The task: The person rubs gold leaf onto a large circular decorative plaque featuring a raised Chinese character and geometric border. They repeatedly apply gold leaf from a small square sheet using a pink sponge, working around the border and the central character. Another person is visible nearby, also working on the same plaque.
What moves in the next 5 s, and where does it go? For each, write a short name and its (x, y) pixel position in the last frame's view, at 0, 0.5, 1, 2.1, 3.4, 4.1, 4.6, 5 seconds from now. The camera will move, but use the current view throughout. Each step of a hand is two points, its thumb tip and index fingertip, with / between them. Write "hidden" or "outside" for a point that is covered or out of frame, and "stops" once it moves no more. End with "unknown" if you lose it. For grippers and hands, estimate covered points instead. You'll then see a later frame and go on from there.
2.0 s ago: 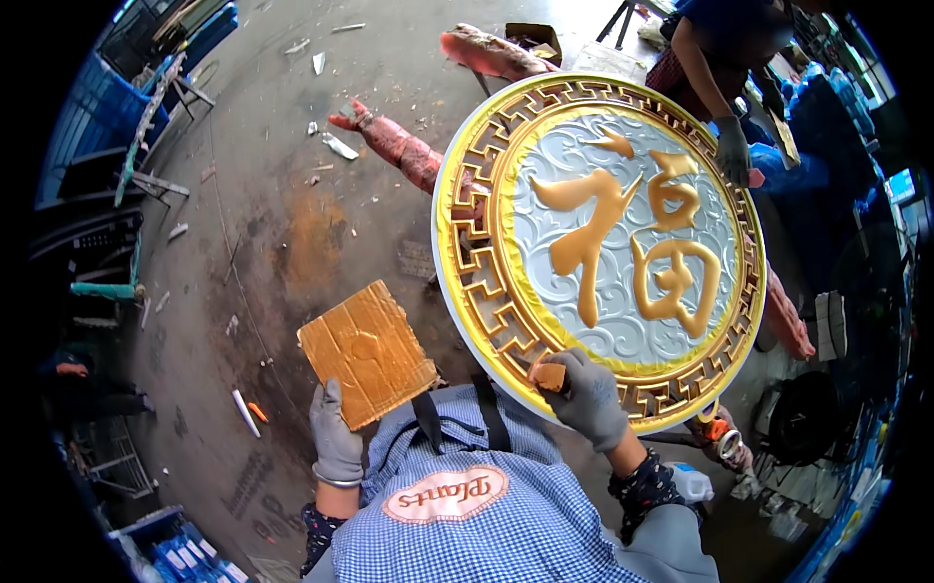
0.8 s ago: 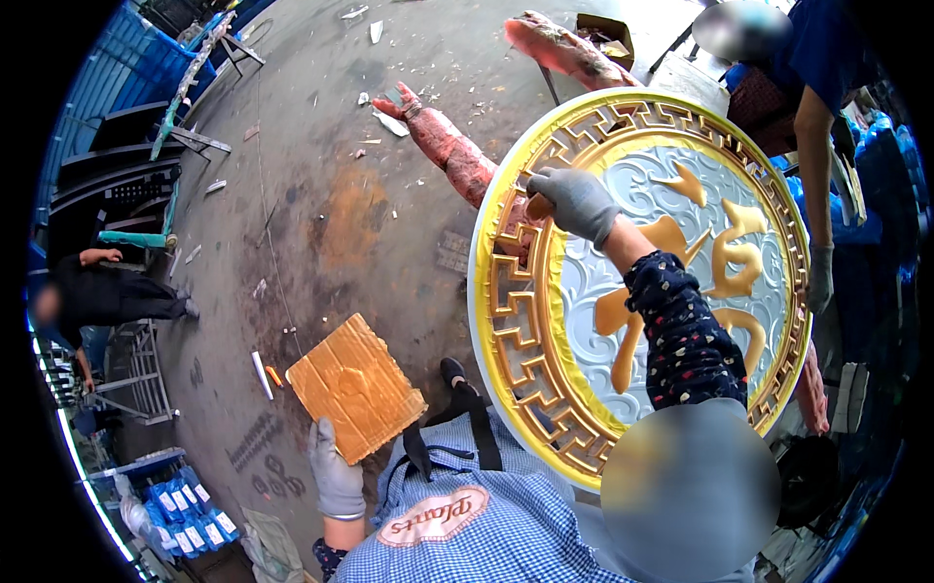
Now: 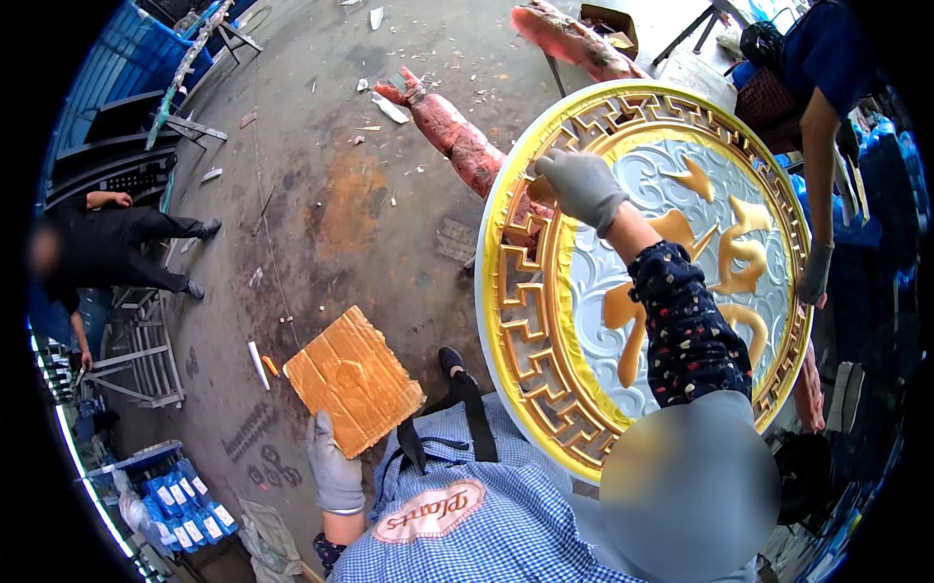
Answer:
gold-coated cardboard square: (353, 380) (351, 383) (354, 383) (363, 392) (358, 407) (421, 400) (493, 446) (531, 491)
pink sponge with gold-stained ends: (540, 189) (516, 178) (525, 176) (624, 173) (538, 170) (551, 398) (580, 520) (564, 536)
left hand: (326, 415)/(336, 403) (318, 417)/(336, 404) (323, 416)/(334, 401) (326, 426)/(340, 407) (325, 443)/(340, 423) (377, 432)/(391, 409) (442, 459)/(459, 438) (487, 497)/(504, 481)
right hand: (553, 185)/(545, 171) (526, 192)/(532, 176) (533, 186)/(537, 173) (613, 182)/(623, 165) (555, 169)/(551, 155) (535, 420)/(547, 384) (560, 525)/(584, 510) (551, 537)/(571, 534)

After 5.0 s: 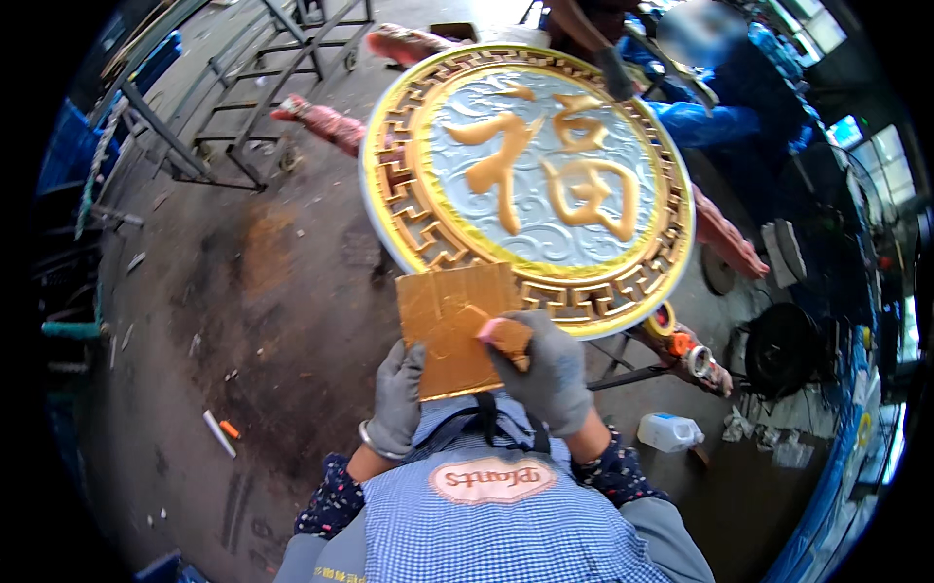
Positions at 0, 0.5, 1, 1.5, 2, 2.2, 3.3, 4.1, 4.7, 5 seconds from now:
gold-coated cardboard square: (460, 329) (544, 303) (576, 292) (537, 305) (531, 309) (525, 316) (530, 312) (523, 315) (519, 321) (511, 325)
pink sponge with gold-stained ends: (504, 337) (593, 326) (697, 267) (704, 223) (683, 208) (676, 210) (675, 191) (653, 244) (666, 218) (649, 247)
left hand: (419, 343)/(434, 334) (515, 321)/(518, 311) (562, 311)/(552, 305) (528, 334)/(518, 324) (523, 343)/(512, 331) (516, 353)/(507, 341) (521, 344)/(512, 336) (518, 349)/(503, 341) (513, 355)/(503, 347) (501, 362)/(493, 352)
right hand: (493, 350)/(505, 323) (593, 338)/(600, 309) (692, 272)/(697, 260) (697, 229)/(702, 217) (679, 214)/(683, 201) (671, 218)/(675, 205) (672, 199)/(673, 186) (650, 253)/(650, 240) (662, 226)/(662, 211) (643, 255)/(645, 241)

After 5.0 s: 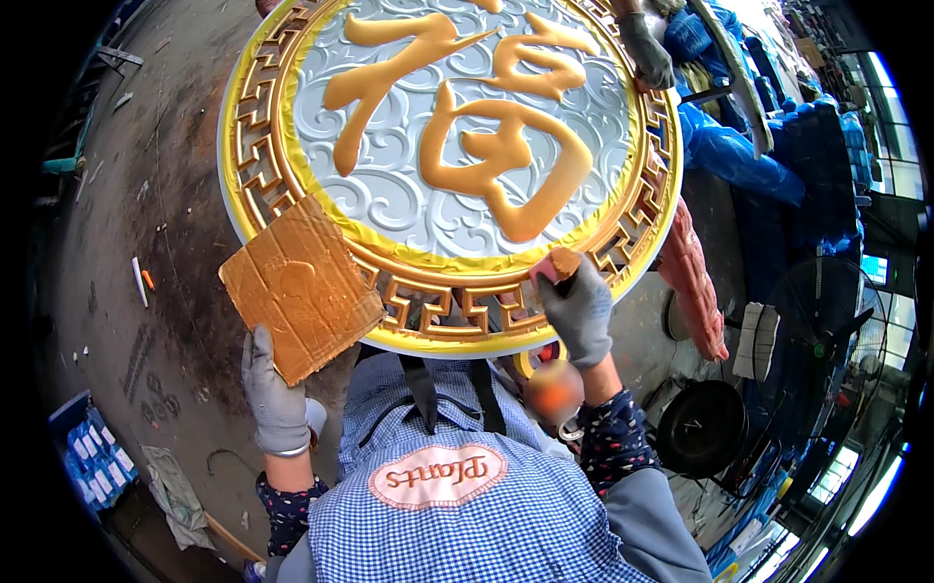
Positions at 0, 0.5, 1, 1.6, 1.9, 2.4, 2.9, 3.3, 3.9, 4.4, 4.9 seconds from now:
gold-coated cardboard square: (301, 289) (281, 302) (252, 233) (250, 171) (256, 170) (264, 167) (253, 160) (243, 155) (265, 184) (279, 206) (288, 198)
pink sponge with gold-stained ends: (555, 267) (535, 267) (545, 280) (407, 296) (516, 304) (404, 289) (368, 265) (446, 299) (334, 252) (266, 252) (415, 309)
left hand: (255, 331)/(273, 312) (243, 348)/(259, 323) (205, 274)/(222, 254) (202, 197)/(209, 164) (206, 191)/(217, 161) (208, 172)/(229, 163) (202, 170)/(220, 157) (194, 172)/(210, 154) (218, 181)/(244, 178) (231, 202)/(257, 199) (235, 191)/(259, 187)
right hand: (539, 273)/(553, 256) (515, 274)/(530, 256) (526, 284)/(548, 272) (391, 294)/(424, 286) (499, 298)/(527, 298) (383, 284)/(416, 280) (354, 265)/(380, 256) (429, 294)/(455, 290) (315, 257)/(341, 237) (263, 269)/(274, 232) (391, 307)/(423, 299)

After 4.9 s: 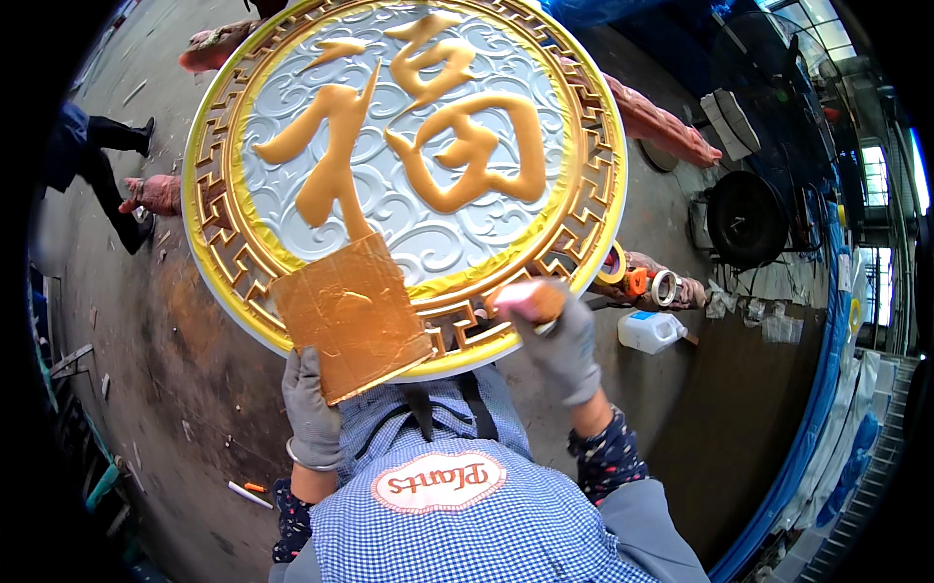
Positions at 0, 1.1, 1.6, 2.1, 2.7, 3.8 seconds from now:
gold-coated cardboard square: (350, 316) (343, 313) (337, 303) (333, 295) (381, 331) (342, 393)
pink sponge with gold-stained ends: (525, 300) (528, 265) (559, 245) (555, 242) (586, 146) (582, 178)
left hand: (306, 350)/(317, 331) (299, 347)/(313, 331) (293, 334)/(308, 319) (294, 334)/(304, 318) (368, 390)/(365, 365) (333, 453)/(331, 426)
right hand: (508, 314)/(525, 290) (517, 272)/(530, 253) (543, 254)/(559, 238) (540, 254)/(555, 233) (579, 162)/(581, 144) (574, 187)/(578, 167)

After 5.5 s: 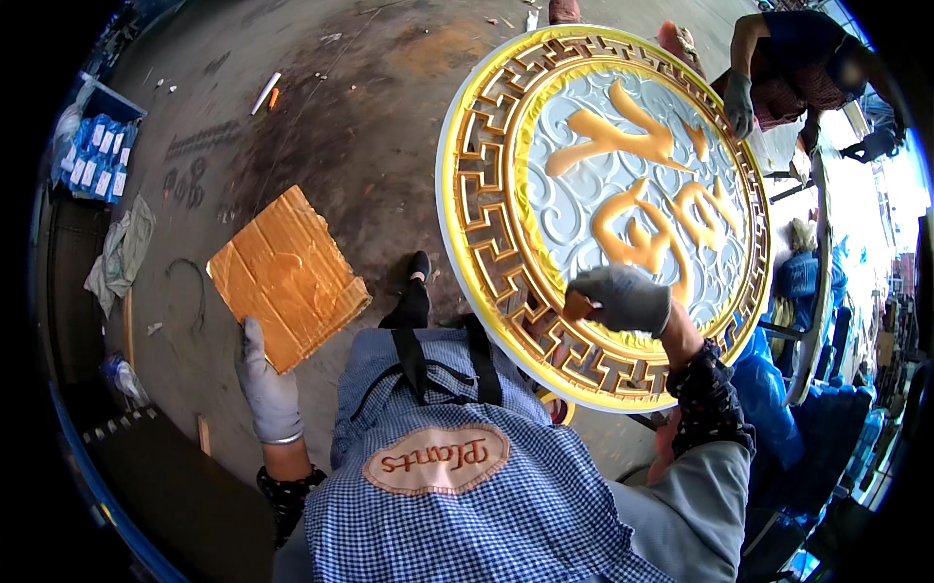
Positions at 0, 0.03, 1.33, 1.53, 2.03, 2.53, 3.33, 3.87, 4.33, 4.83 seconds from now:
pink sponge with gold-stained ends: (578, 305) (574, 293) (574, 303) (569, 318) (576, 330) (536, 133) (525, 218) (518, 198) (470, 173) (481, 221)
right hand: (584, 307)/(578, 294) (580, 297)/(574, 284) (578, 305)/(570, 294) (577, 321)/(562, 310) (585, 335)/(574, 313) (532, 141)/(535, 128) (527, 221)/(522, 207) (526, 211)/(521, 205) (483, 180)/(474, 165) (498, 228)/(493, 216)

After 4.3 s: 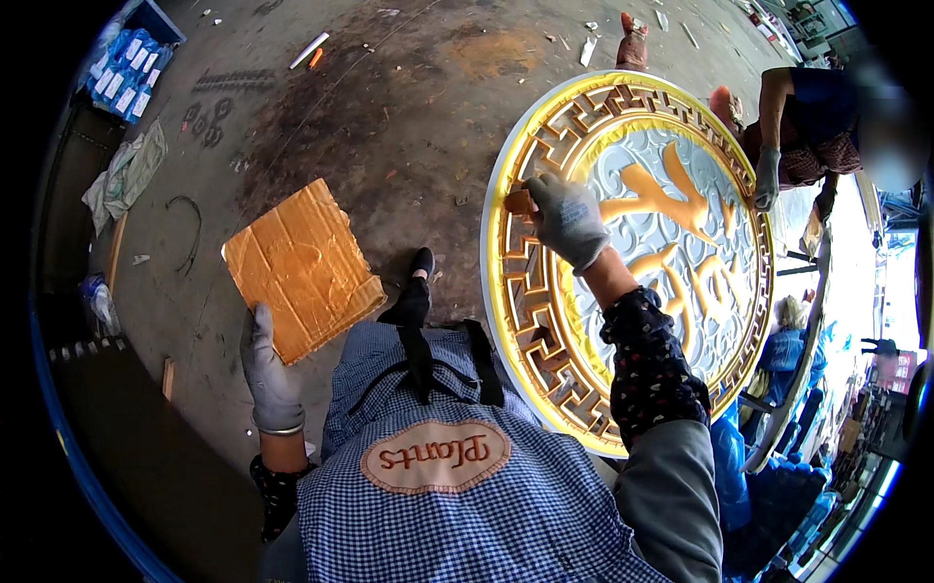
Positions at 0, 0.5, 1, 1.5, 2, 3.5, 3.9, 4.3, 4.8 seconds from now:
gold-coated cardboard square: (302, 271) (302, 279) (318, 251) (405, 265) (448, 366) (491, 556) (506, 577) (520, 562) (595, 501)
pink sponge with gold-stained ends: (521, 201) (522, 253) (538, 331) (450, 465) (429, 520) outside outside outside (667, 543)
left hand: (255, 311)/(270, 286) (257, 316)/(273, 291) (264, 281)/(284, 261) (350, 244)/(374, 241) (407, 342)/(427, 333) (461, 563)/(468, 550) outside/(483, 573) (493, 582)/(494, 561) (562, 529)/(562, 503)
right hand: (531, 211)/(528, 195) (536, 264)/(535, 251) (526, 344)/(543, 320) (430, 464)/(459, 455) (412, 515)/(440, 514) outside outside outside (659, 551)/(667, 535)

